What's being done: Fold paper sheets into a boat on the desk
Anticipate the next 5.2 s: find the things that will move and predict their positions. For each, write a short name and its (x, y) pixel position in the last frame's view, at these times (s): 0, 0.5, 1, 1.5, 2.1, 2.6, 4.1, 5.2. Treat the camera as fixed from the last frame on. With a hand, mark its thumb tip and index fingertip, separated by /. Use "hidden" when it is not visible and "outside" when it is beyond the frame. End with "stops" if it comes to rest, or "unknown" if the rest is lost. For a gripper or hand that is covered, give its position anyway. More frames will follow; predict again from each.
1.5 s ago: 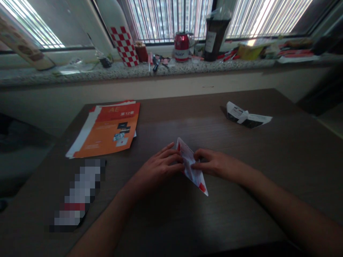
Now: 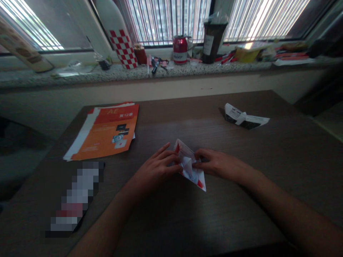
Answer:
paper boat with red and white inside: (189, 165) (189, 165) (183, 154) (183, 156) (183, 156) (185, 154) (185, 152) (188, 151)
left hand: (176, 171)/(183, 172) (178, 170)/(186, 159) (175, 163)/(181, 153) (174, 163)/(175, 151) (169, 169)/(169, 156) (166, 166)/(169, 161) (164, 159)/(167, 158) (166, 157)/(168, 156)
right hand: (200, 169)/(192, 169) (200, 170)/(187, 165) (200, 180)/(190, 163) (204, 160)/(200, 158) (207, 154)/(207, 152) (207, 152)/(206, 150) (208, 151)/(205, 149) (245, 122)/(250, 112)

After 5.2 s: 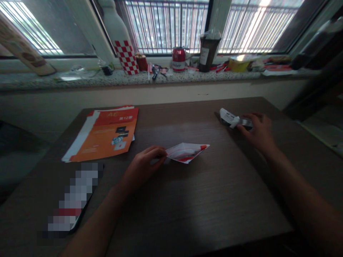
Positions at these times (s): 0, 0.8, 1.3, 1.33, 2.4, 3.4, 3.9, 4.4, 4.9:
black and white paper boat: (235, 121) (220, 127) (203, 132) (202, 133) (192, 145) (187, 150) (188, 151) (186, 154) (185, 159)
right hand: (238, 125)/(243, 117) (226, 134)/(228, 129) (220, 139)/(222, 133) (219, 140)/(220, 134) (212, 153)/(209, 148) (208, 160)/(202, 156) (203, 161)/(194, 147) (202, 161)/(193, 146) (197, 168)/(191, 146)

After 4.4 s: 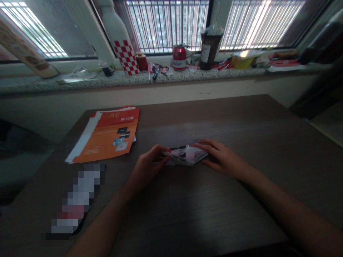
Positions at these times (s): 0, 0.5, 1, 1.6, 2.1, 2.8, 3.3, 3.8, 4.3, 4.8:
paper boat with red and white inside: (185, 155) hidden hidden hidden hidden hidden (197, 147) (211, 126) (228, 119) hidden
black and white paper boat: (187, 155) (187, 160) (187, 161) (188, 162) (188, 162) (188, 160) (189, 158) (206, 130) (224, 121) (225, 122)
left hand: (169, 158)/(169, 152) (168, 155)/(167, 152) (176, 170)/(179, 151) (177, 172)/(180, 154) (178, 171)/(180, 154) (177, 170)/(180, 153) (175, 169)/(178, 152) (173, 161)/(174, 141) (173, 164)/(175, 149) (174, 165)/(176, 150)
right hand: (204, 162)/(195, 146) (199, 169)/(193, 147) (198, 171)/(191, 148) (197, 169)/(193, 151) (197, 169)/(195, 153) (198, 170)/(194, 146) (204, 156)/(205, 149) (219, 137)/(226, 132) (233, 128)/(240, 125) (234, 128)/(239, 121)

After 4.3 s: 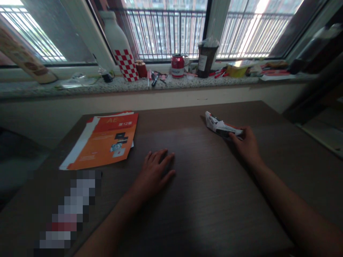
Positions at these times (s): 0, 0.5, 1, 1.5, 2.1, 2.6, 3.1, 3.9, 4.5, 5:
orange cover sheet with printed white back: (106, 141) (106, 141) (106, 141) (106, 141) (106, 141) (106, 140) (112, 140) (179, 149) (186, 151) (187, 152)
left hand: (172, 170)/(174, 155) (172, 171)/(174, 156) (172, 171)/(175, 156) (173, 171)/(175, 156) (138, 150)/(135, 140) (132, 152)/(130, 142) (129, 151)/(129, 143) (170, 180)/(182, 176) (176, 186)/(185, 182) (173, 172)/(173, 175)
right hand: (230, 134)/(237, 131) (231, 134)/(236, 127) (203, 159)/(203, 157) (202, 161)/(200, 159) (202, 161)/(200, 159) (202, 161)/(199, 160) (202, 161)/(199, 160) (202, 161)/(196, 153) (197, 179)/(189, 166) (196, 182)/(188, 169)

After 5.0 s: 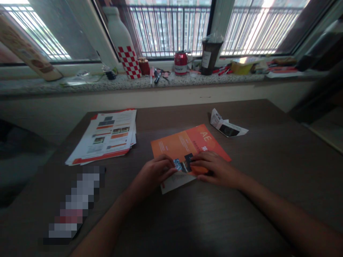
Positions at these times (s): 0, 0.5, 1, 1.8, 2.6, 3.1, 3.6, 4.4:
orange cover sheet with printed white back: (189, 149) (188, 149) (186, 146) (186, 144) (188, 146) (189, 146) (190, 146) (190, 141)
left hand: (175, 169)/(175, 172) (174, 165)/(173, 166) (157, 157)/(153, 146) (158, 155)/(150, 150) (158, 155)/(160, 146) (158, 156)/(160, 145) (158, 156)/(160, 144) (157, 155)/(155, 146)
right hand: (197, 179)/(190, 167) (197, 173)/(193, 172) (202, 158)/(198, 160) (206, 150)/(208, 155) (206, 150)/(204, 139) (201, 160)/(197, 148) (201, 160)/(199, 148) (204, 154)/(202, 145)

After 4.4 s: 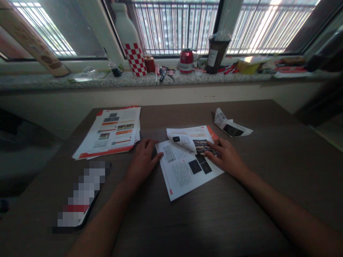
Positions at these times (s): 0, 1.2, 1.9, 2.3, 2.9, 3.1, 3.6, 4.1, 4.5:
orange cover sheet with printed white back: (194, 140) (200, 134) (204, 136) (208, 137) (213, 134) (222, 134) (227, 134) (234, 133) (236, 134)
white printed sheet with black squares: (188, 167) (185, 167) (181, 168) (178, 171) (177, 168) stops
left hand: (160, 152)/(158, 144) (159, 155)/(164, 146) (176, 169)/(179, 154) (169, 173)/(174, 157) (167, 158)/(168, 145) (164, 159)/(165, 147) (162, 160)/(162, 146) (161, 161)/(160, 146) (161, 161)/(157, 144)
right hand: (206, 153)/(205, 144) (206, 153)/(209, 138) (206, 155)/(204, 142) (207, 155)/(208, 141) (209, 154)/(205, 141) (214, 151)/(212, 140) (216, 150)/(218, 139) (220, 148)/(225, 137) (222, 148)/(227, 137)

